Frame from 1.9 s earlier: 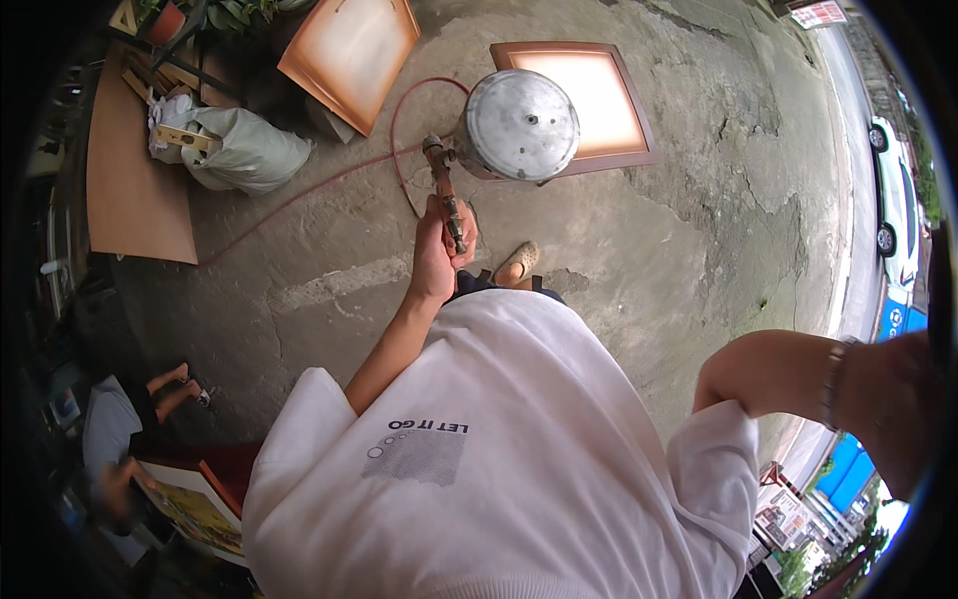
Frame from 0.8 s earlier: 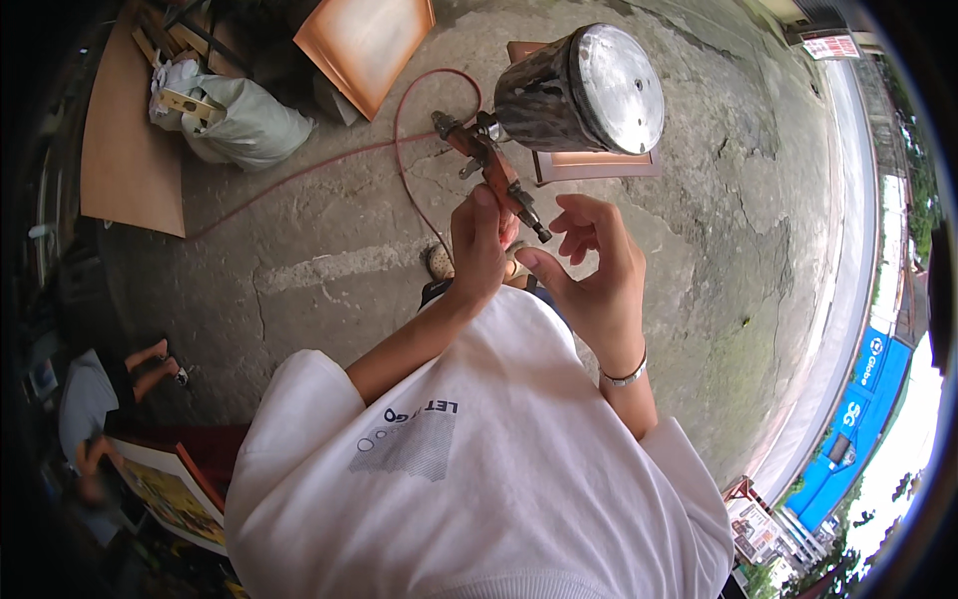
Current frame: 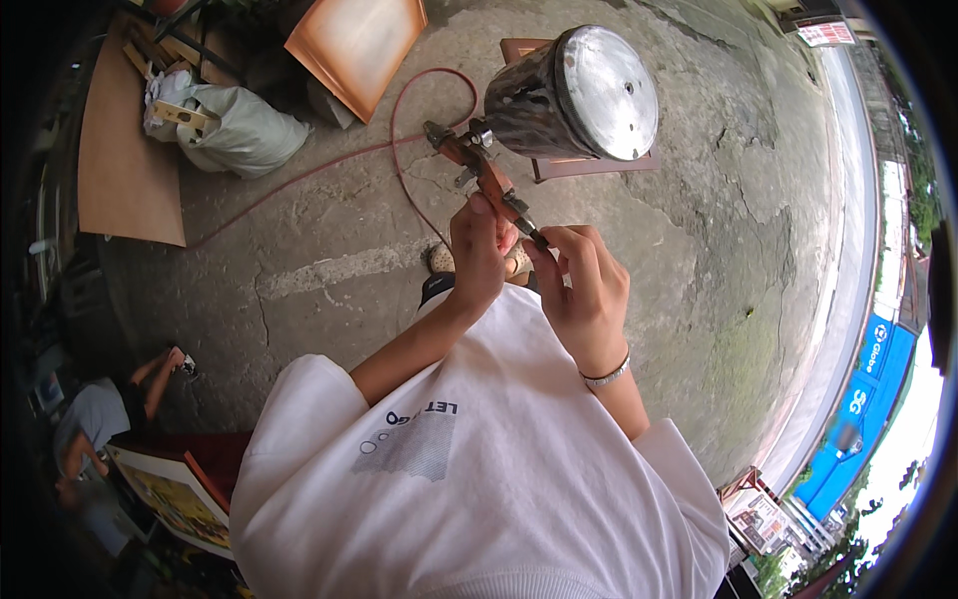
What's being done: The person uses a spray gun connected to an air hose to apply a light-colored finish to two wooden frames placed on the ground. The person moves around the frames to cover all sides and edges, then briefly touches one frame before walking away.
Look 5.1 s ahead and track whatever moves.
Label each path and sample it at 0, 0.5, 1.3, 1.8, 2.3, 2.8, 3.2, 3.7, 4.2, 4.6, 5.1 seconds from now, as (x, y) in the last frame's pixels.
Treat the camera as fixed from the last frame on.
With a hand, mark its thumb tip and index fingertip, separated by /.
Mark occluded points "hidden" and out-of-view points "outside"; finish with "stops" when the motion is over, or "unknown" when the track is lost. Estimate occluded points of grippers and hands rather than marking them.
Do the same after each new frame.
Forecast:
spray gun with metal paint cup: (524, 115) (549, 130) (556, 141) (569, 146) (579, 150) (578, 145) (655, 190) (672, 228) (713, 229) (714, 235) (707, 230)
left hand: (469, 190)/(498, 228) (493, 198)/(523, 229) (498, 209)/(518, 248) (511, 210)/(527, 249) (521, 210)/(534, 251) (521, 211)/(540, 248) (532, 242)/(602, 258) (560, 264)/(615, 276) (669, 338)/(672, 324) (663, 340)/(682, 330) (651, 341)/(669, 330)
right hand: (530, 240)/(546, 239) (532, 259)/(559, 253) (541, 261)/(565, 264) (549, 265)/(571, 264) (553, 276)/(576, 264) (556, 293)/(600, 240) (566, 229)/(569, 200) (580, 253)/(590, 241) (648, 252)/(639, 220) (631, 266)/(643, 233) (626, 266)/(640, 234)

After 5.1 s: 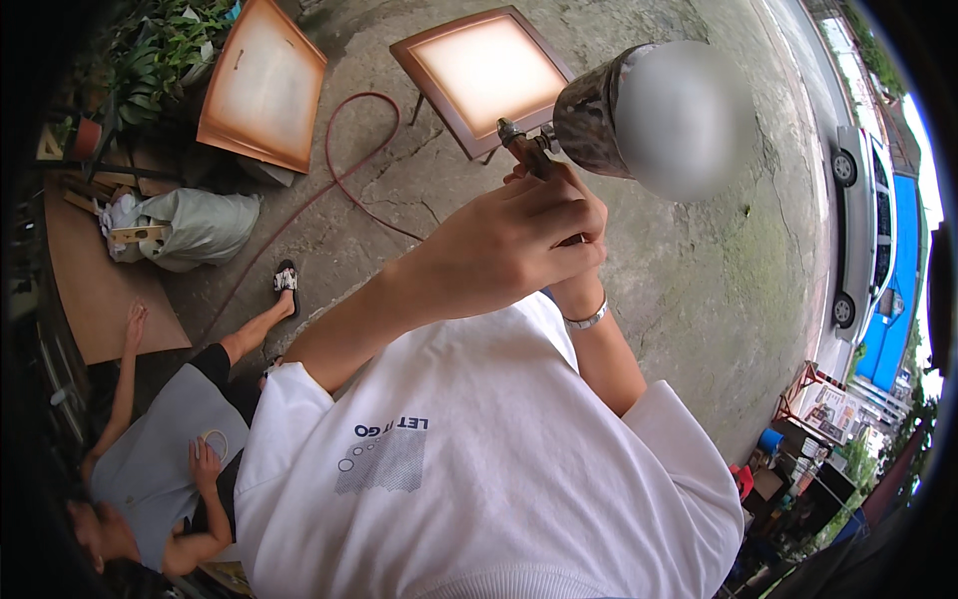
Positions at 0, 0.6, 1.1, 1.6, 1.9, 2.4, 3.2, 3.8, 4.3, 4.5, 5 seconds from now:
spray gun with metal paint cup: (588, 127) (672, 159) (739, 153) (740, 146) (737, 123) outside outside outside outside outside (471, 18)
red air hose: (335, 178) (335, 178) (335, 178) (335, 178) (409, 184) (419, 265) (435, 231) (447, 237) (452, 240) (448, 231) (457, 255)
left hand: (573, 275)/(581, 255) (642, 289)/(650, 280) (589, 258)/(587, 240) (598, 220)/(590, 211) (596, 247)/(590, 254) (414, 244)/(412, 266) (404, 220)/(415, 241) (398, 229)/(416, 247) (404, 237)/(422, 253) (402, 231)/(421, 246) (401, 254)/(422, 268)
right hand: (520, 206)/(522, 166) (607, 194)/(601, 173) (685, 166)/(678, 157) (692, 154)/(677, 144) (687, 143)/(673, 130) (691, 18)/(680, 18) outside (487, 14)/(488, 16) (461, 7)/(462, 10) outside (482, 38)/(487, 40)

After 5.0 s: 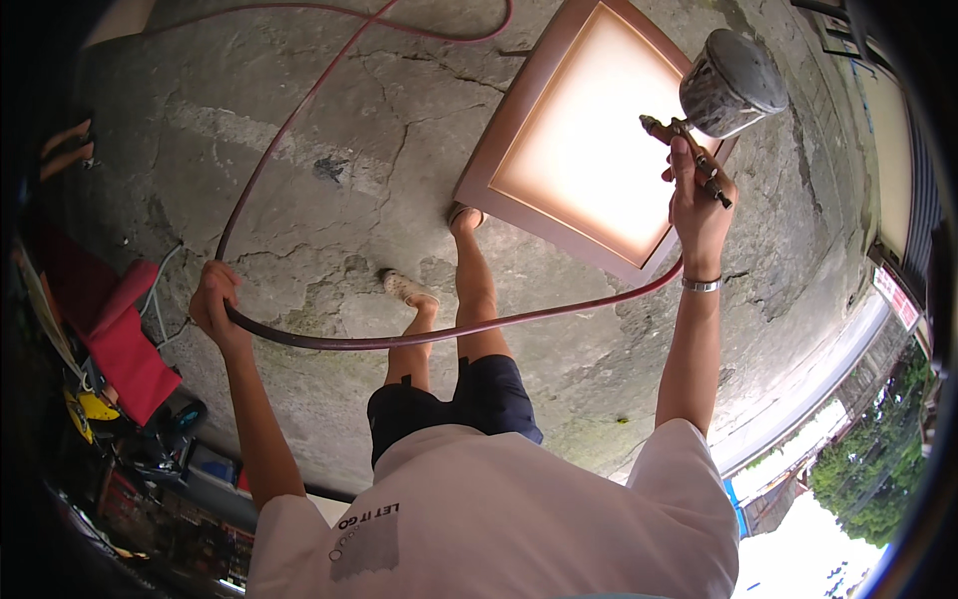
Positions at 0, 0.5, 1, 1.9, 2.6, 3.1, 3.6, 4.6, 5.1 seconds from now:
spray gun with metal paint cup: (711, 105) (601, 293) (693, 154) (742, 98) (613, 294) (746, 70) (743, 89) (690, 127) (780, 22)
red air hose: (269, 334) (265, 364) (268, 345) (274, 326) (272, 378) (273, 324) (275, 329) (273, 358) (287, 312)
left hand: (209, 277)/(227, 304) (208, 304)/(224, 326) (212, 292)/(228, 317) (212, 264)/(231, 295) (209, 312)/(227, 334) (210, 265)/(230, 297) (210, 270)/(231, 300) (210, 305)/(230, 330) (229, 265)/(246, 298)
right hand: (675, 141)/(674, 143) (564, 338)/(570, 328) (658, 192)/(657, 185) (714, 114)/(699, 129) (582, 336)/(587, 327) (716, 86)/(705, 90) (713, 110)/(703, 114) (658, 164)/(659, 162) (742, 15)/(730, 12)

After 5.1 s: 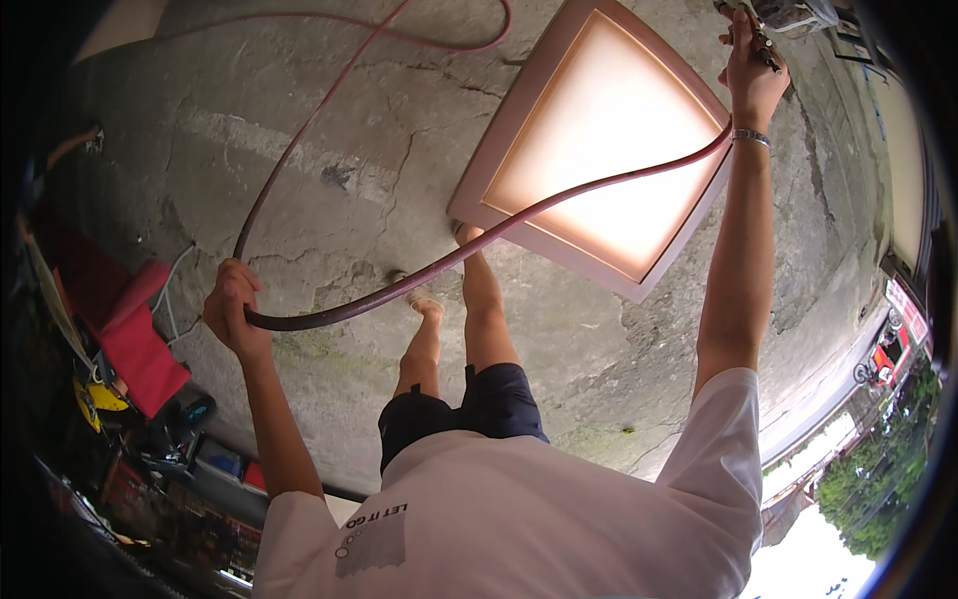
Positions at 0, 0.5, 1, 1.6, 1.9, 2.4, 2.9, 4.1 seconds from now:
spray gun with metal paint cup: (775, 21) (659, 156) (584, 325) (736, 239) (762, 211) (825, 297) (798, 233) (717, 125)
red air hose: (281, 323) (268, 371) (264, 374) (248, 253) (219, 156) (214, 29) outside hidden
left hand: (226, 281)/(244, 310) (212, 319)/(232, 338) (217, 312)/(229, 335) (221, 188)/(211, 219) (215, 91)/(195, 118) outside unknown
right hand: (735, 15)/(723, 13) (625, 202)/(630, 194) (545, 369)/(554, 356) (678, 252)/(670, 241) (714, 200)/(686, 195) (805, 267)/(762, 259) (778, 212)/(749, 215) (686, 97)/(654, 113)

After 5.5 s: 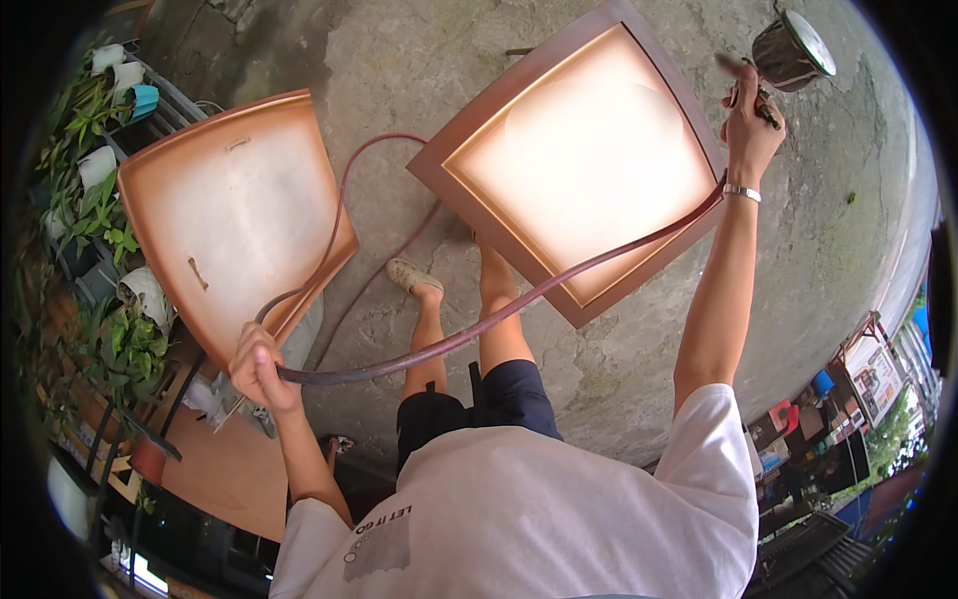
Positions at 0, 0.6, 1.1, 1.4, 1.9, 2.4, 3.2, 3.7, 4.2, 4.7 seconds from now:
spray gun with metal paint cup: (775, 66) (541, 233) (642, 130) (755, 68) (747, 112) (567, 228) (746, 94) (770, 110) (561, 235) (666, 170)
red air hose: (317, 377) (300, 441) (312, 429) (331, 398) (322, 405) (306, 442) (328, 401) (325, 400) (309, 439) (305, 439)
left hand: (263, 343)/(276, 364) (238, 399)/(259, 410) (255, 392)/(271, 404) (278, 367)/(289, 383) (264, 366)/(278, 383) (247, 399)/(265, 412) (274, 365)/(284, 381) (265, 361)/(281, 380) (245, 393)/(264, 407) (250, 406)/(265, 416)
right hand: (750, 68)/(731, 90) (510, 270)/(524, 272) (604, 171)/(604, 181) (724, 80)/(712, 110) (714, 122)/(699, 155) (534, 273)/(542, 274) (715, 109)/(700, 132) (740, 114)/(723, 114) (528, 282)/(537, 276) (607, 200)/(607, 198)

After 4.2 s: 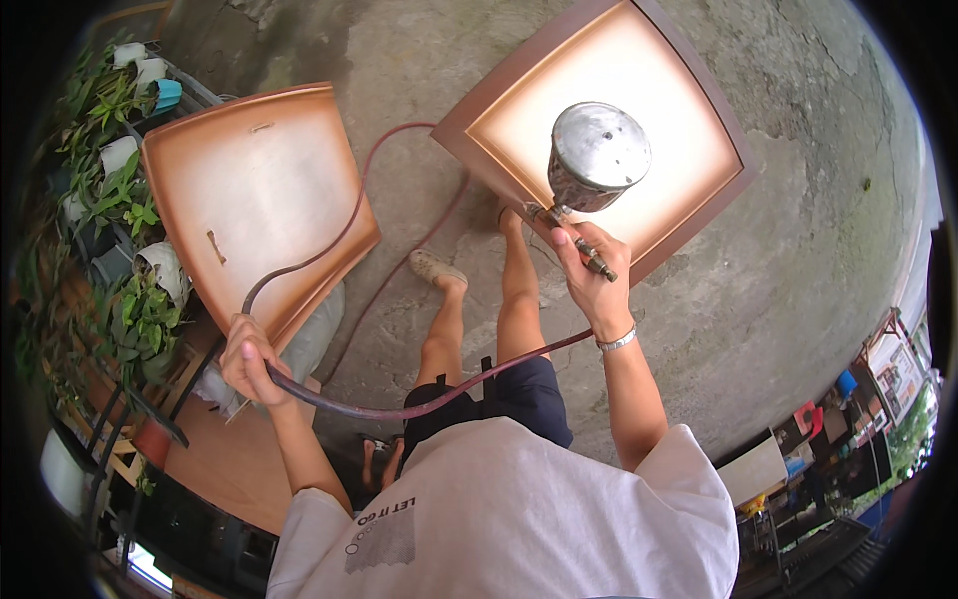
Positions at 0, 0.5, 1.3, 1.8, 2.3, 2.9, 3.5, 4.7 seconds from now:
spray gun with metal paint cup: (584, 183) (680, 111) (612, 149) (795, 45) (705, 90) (628, 139) (854, 93) outside
red air hose: (314, 398) (311, 401) (309, 393) (327, 332) (304, 362) (289, 387) (266, 293) outside
left hand: (248, 339)/(269, 362) (253, 357)/(270, 375) (247, 333)/(264, 354) (269, 287)/(280, 316) (242, 303)/(256, 328) (231, 325)/(247, 345) (203, 228)/(223, 267) unknown
right hand: (554, 230)/(562, 228) (626, 141)/(627, 147) (584, 190)/(584, 198) (766, 43)/(749, 43) (675, 114)/(660, 129) (598, 181)/(597, 184) (824, 79)/(795, 71) (814, 573)/(789, 500)

